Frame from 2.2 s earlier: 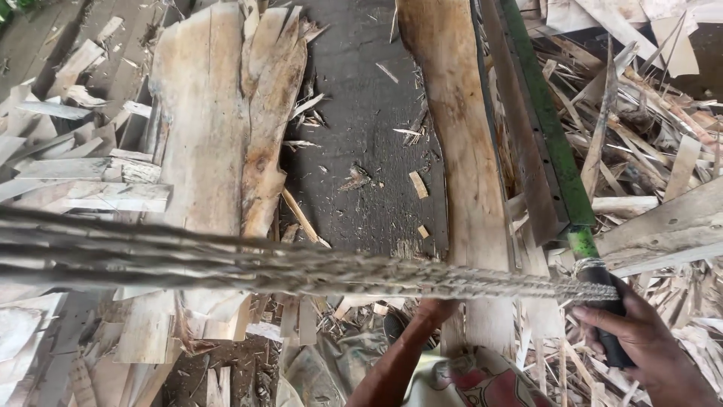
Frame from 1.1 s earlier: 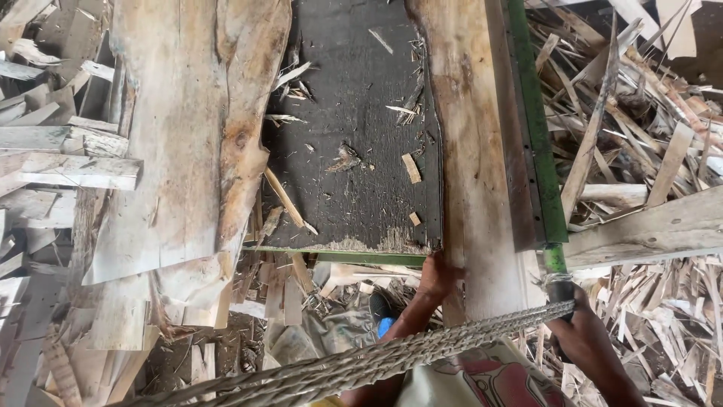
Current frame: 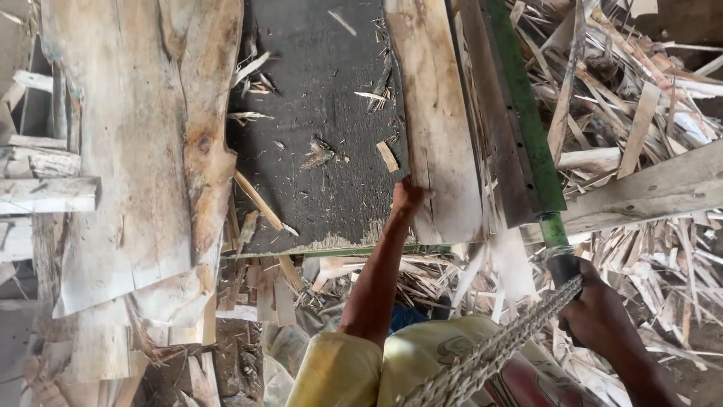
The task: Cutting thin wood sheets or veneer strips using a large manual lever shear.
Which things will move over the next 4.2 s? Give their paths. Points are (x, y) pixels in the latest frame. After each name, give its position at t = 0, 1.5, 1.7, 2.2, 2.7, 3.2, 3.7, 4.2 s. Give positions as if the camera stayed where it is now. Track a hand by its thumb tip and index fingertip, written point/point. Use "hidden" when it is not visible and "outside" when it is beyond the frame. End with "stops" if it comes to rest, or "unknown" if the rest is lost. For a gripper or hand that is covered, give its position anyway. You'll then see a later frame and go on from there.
long wood veneer strip: (435, 102) (427, 139) (424, 144) (433, 143) (450, 126) (433, 126) (407, 127) (404, 129)
green shear lever with blade: (523, 124) (548, 151) (548, 151) (548, 151) (548, 151) (548, 151) (548, 151) (526, 135)
left hand: (434, 192)/(417, 178) (407, 256)/(406, 256) (405, 254)/(405, 254) (417, 263)/(410, 237) (480, 247)/(486, 243) (411, 263)/(428, 261) (397, 254)/(382, 233) (397, 255)/(385, 237)
right hand: (560, 302)/(570, 263) (527, 331)/(559, 318) (499, 300)/(496, 290) (471, 297)/(478, 261) (485, 309)/(483, 271) (475, 305)/(471, 284) (552, 318)/(540, 286) (547, 299)/(550, 261)

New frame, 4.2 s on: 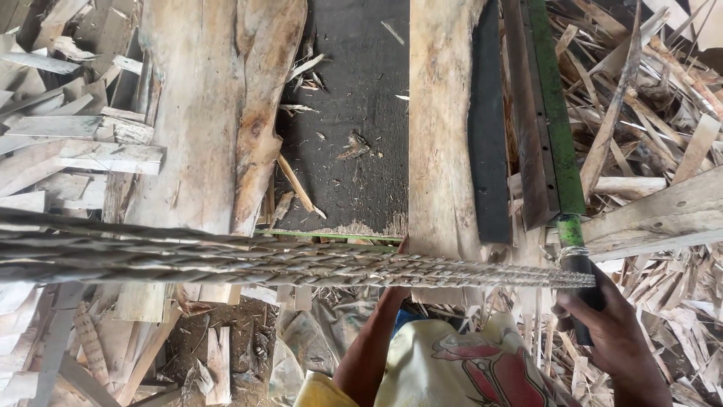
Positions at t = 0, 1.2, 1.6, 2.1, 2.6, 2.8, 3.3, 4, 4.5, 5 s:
long wood veneer strip: (441, 136) (464, 147) (416, 137) (358, 166) (293, 197) (277, 221) (206, 260) (160, 284) (111, 275) (195, 147)
green shear lever with blade: (551, 124) (559, 119) (548, 121) (539, 122) (101, 101) stops
left hand: (420, 253)/(410, 236) (450, 290)/(440, 267) (401, 327)/(393, 305) unknown
right hand: (564, 296)/(572, 265) (580, 303)/(585, 269) (568, 308)/(576, 279) (591, 314)/(600, 297) (520, 304)/(570, 322) (375, 273)/(414, 244) (235, 225)/(231, 223) (105, 335)/(79, 326) (302, 315)/(319, 234) (396, 285)/(404, 285)

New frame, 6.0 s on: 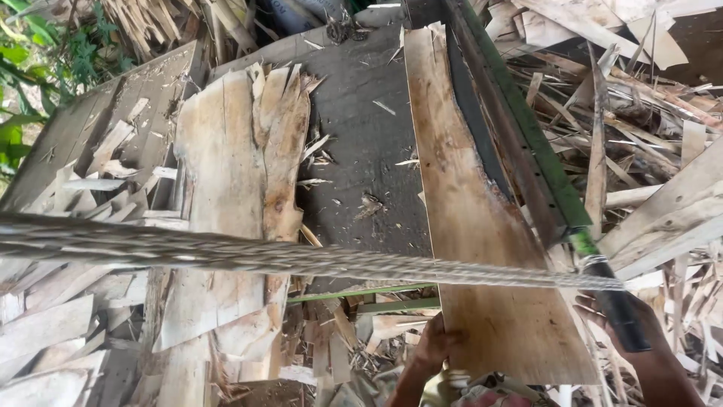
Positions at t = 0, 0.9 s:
long wood veneer strip: (469, 203) (493, 190)
green shear lever with blade: (525, 141) (547, 136)
left hand: (463, 336)/(465, 317) (499, 311)/(499, 299)
right hand: (609, 296)/(595, 285) (617, 312)/(616, 288)

